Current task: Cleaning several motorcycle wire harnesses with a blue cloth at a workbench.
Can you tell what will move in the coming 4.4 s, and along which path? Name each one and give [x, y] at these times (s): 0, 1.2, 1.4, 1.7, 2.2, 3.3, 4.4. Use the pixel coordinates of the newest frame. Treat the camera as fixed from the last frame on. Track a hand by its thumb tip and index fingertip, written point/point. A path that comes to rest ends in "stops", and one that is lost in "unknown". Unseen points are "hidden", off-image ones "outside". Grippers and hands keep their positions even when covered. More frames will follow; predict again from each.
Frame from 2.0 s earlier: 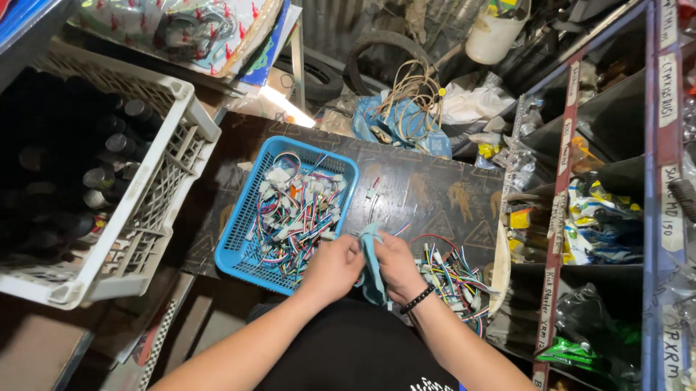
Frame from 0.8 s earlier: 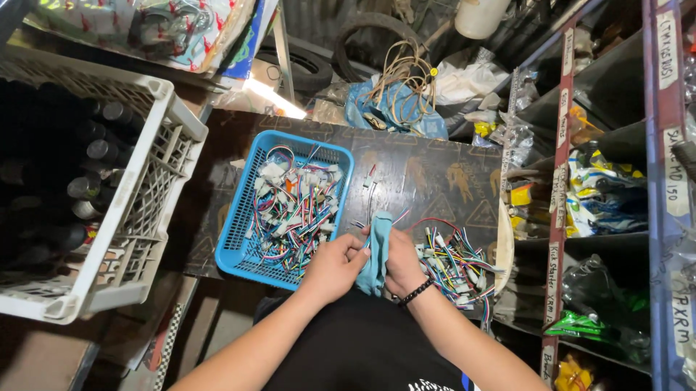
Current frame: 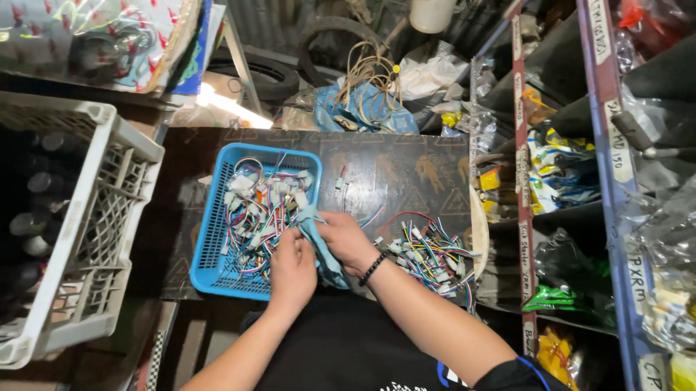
light blue cloth: [320, 245] [329, 237] [328, 235] [326, 227] [320, 242] [338, 251] [353, 228]
wire harness with white connectors: [301, 217] [314, 215] [313, 216] [314, 217] [308, 216] [335, 227] [344, 200]
left hand: [307, 243]/[310, 237] [316, 238]/[315, 238] [317, 240]/[316, 240] [322, 245]/[321, 244] [311, 246]/[312, 247] [335, 250]/[330, 261] [344, 209]/[338, 198]
right hand: [306, 223]/[303, 224] [324, 219]/[320, 219] [321, 224]/[319, 223] [320, 222]/[317, 218] [316, 233]/[315, 237] [335, 228]/[330, 237] [345, 202]/[346, 197]

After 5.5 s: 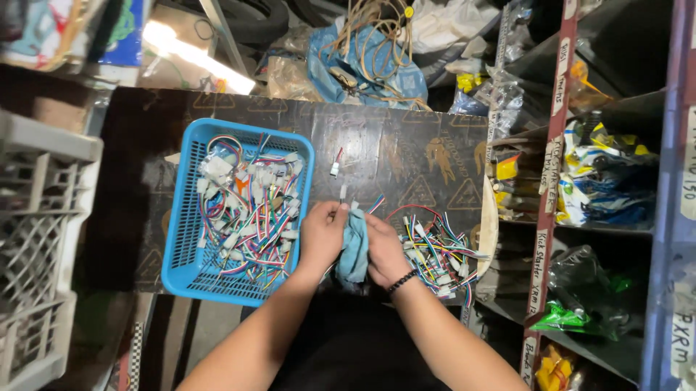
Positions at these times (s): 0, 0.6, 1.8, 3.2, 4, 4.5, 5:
light blue cloth: [353, 247] [360, 260] [368, 240] [359, 250] [366, 248] [362, 249] [362, 242]
wire harness with white connectors: [341, 209] [350, 242] [358, 240] [352, 249] stops
left hand: [343, 207]/[346, 210] [350, 243]/[357, 250] [355, 248]/[365, 251] [349, 257]/[360, 259] [355, 255]/[362, 258] [356, 257]/[362, 264] [357, 251]/[362, 258]
right hand: [354, 219]/[350, 214] [370, 230]/[361, 227] [397, 215]/[377, 218] [360, 232]/[358, 235] [368, 230]/[368, 228] [373, 228]/[363, 234] [369, 223]/[364, 232]

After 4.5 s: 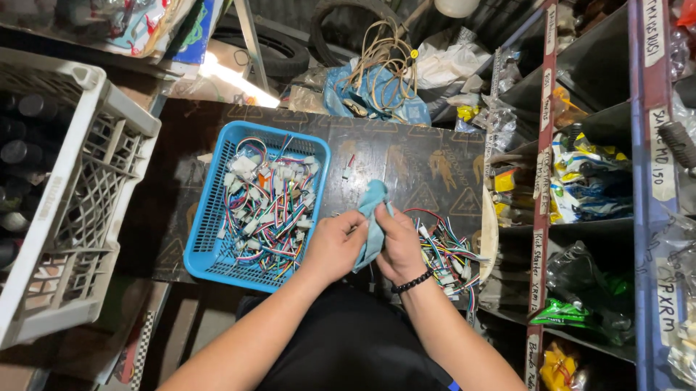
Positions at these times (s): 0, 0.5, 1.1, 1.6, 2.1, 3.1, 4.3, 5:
light blue cloth: [370, 223] [370, 216] [367, 219] [363, 224] [351, 225] [302, 229] [303, 236] [417, 256]
wire harness with white connectors: [363, 220] [362, 221] [359, 221] [355, 223] [340, 222] [294, 225] [286, 223] [404, 244]
left hand: [365, 227]/[370, 235] [365, 225]/[369, 233] [361, 225]/[366, 232] [357, 227]/[364, 231] [343, 222]/[350, 227] [296, 235]/[303, 237] [292, 228]/[287, 216] [406, 252]/[406, 237]
right hand: [380, 203]/[371, 210] [376, 200]/[371, 208] [371, 201]/[367, 207] [371, 200]/[364, 209] [359, 202]/[352, 208] [314, 207]/[310, 214] [302, 213]/[301, 218] [418, 233]/[415, 236]

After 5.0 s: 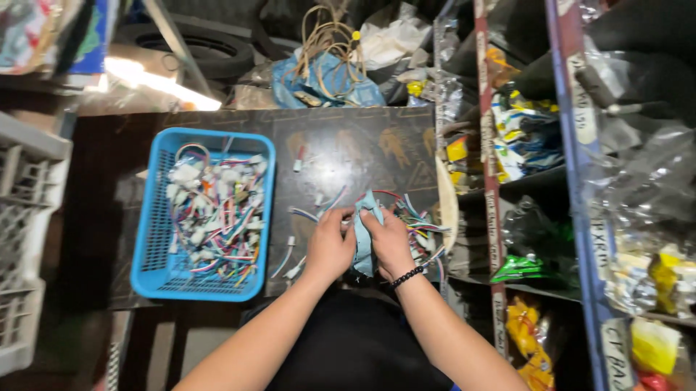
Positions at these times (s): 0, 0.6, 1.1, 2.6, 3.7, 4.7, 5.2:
light blue cloth: [364, 231] [405, 240] [403, 243] [398, 233] [318, 225] [252, 242] [260, 236]
wire harness with white connectors: [350, 222] [393, 224] hidden hidden hidden hidden hidden
wire harness with black connector: hidden hidden [392, 227] [379, 207] [306, 205] [244, 224] [244, 229]
left hand: [353, 229]/[352, 215] [393, 231]/[393, 219] [395, 233]/[392, 224] [381, 218]/[376, 213] [300, 213]/[299, 203] [253, 230]/[257, 230] [237, 222]/[244, 220]
right hand: [361, 209]/[361, 212] [402, 219]/[401, 220] [401, 226]/[401, 222] [400, 213]/[395, 211] [329, 199]/[336, 199] [248, 208]/[247, 214] [277, 198]/[260, 212]

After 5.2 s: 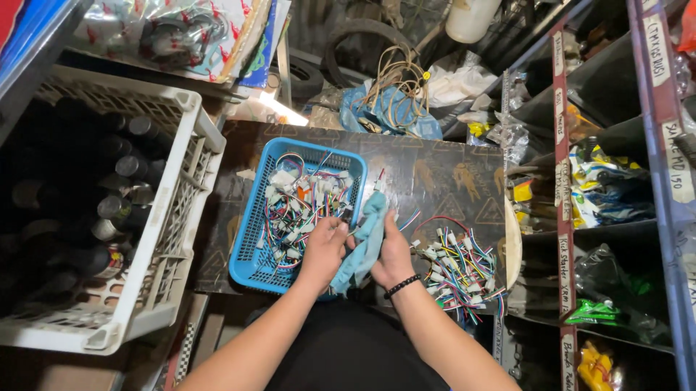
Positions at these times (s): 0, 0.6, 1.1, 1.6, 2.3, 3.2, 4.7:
light blue cloth: [365, 241] [371, 235] [372, 235] [384, 226] [381, 230] [387, 227] [395, 213]
wire harness with black connector: [349, 232] [359, 232] [362, 221] [365, 210] [371, 226] [376, 226] [378, 216]
left hand: [343, 225]/[348, 224] [351, 223]/[356, 223] [357, 224]/[361, 224] [358, 218]/[357, 212] [374, 232]/[374, 228] [379, 228]/[382, 223] [374, 226]/[375, 222]
right hand: [386, 209]/[368, 219] [385, 203]/[373, 218] [382, 198]/[374, 206] [407, 191]/[386, 199] [385, 199]/[382, 203] [400, 199]/[390, 207] [409, 188]/[403, 191]

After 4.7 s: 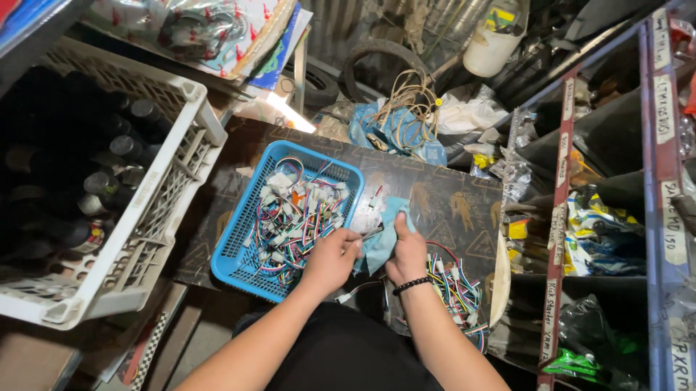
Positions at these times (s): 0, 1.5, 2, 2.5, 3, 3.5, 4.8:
light blue cloth: [382, 236] [355, 245] [341, 242] [354, 265] [403, 274] [439, 288] [442, 297]
wire harness with black connector: [364, 237] [350, 231] [335, 230] [345, 235] [394, 254] [434, 269] hidden
left hand: [358, 246]/[360, 243] [351, 245]/[349, 238] [340, 245]/[332, 229] [345, 241]/[344, 234] [395, 261]/[393, 252] [439, 278]/[432, 265] [439, 280]/[431, 268]
right hand: [399, 213]/[393, 214] [362, 215]/[362, 218] [346, 223]/[344, 229] [351, 228]/[351, 236] [403, 258]/[407, 249] [445, 279]/[443, 263] [444, 280]/[442, 272]

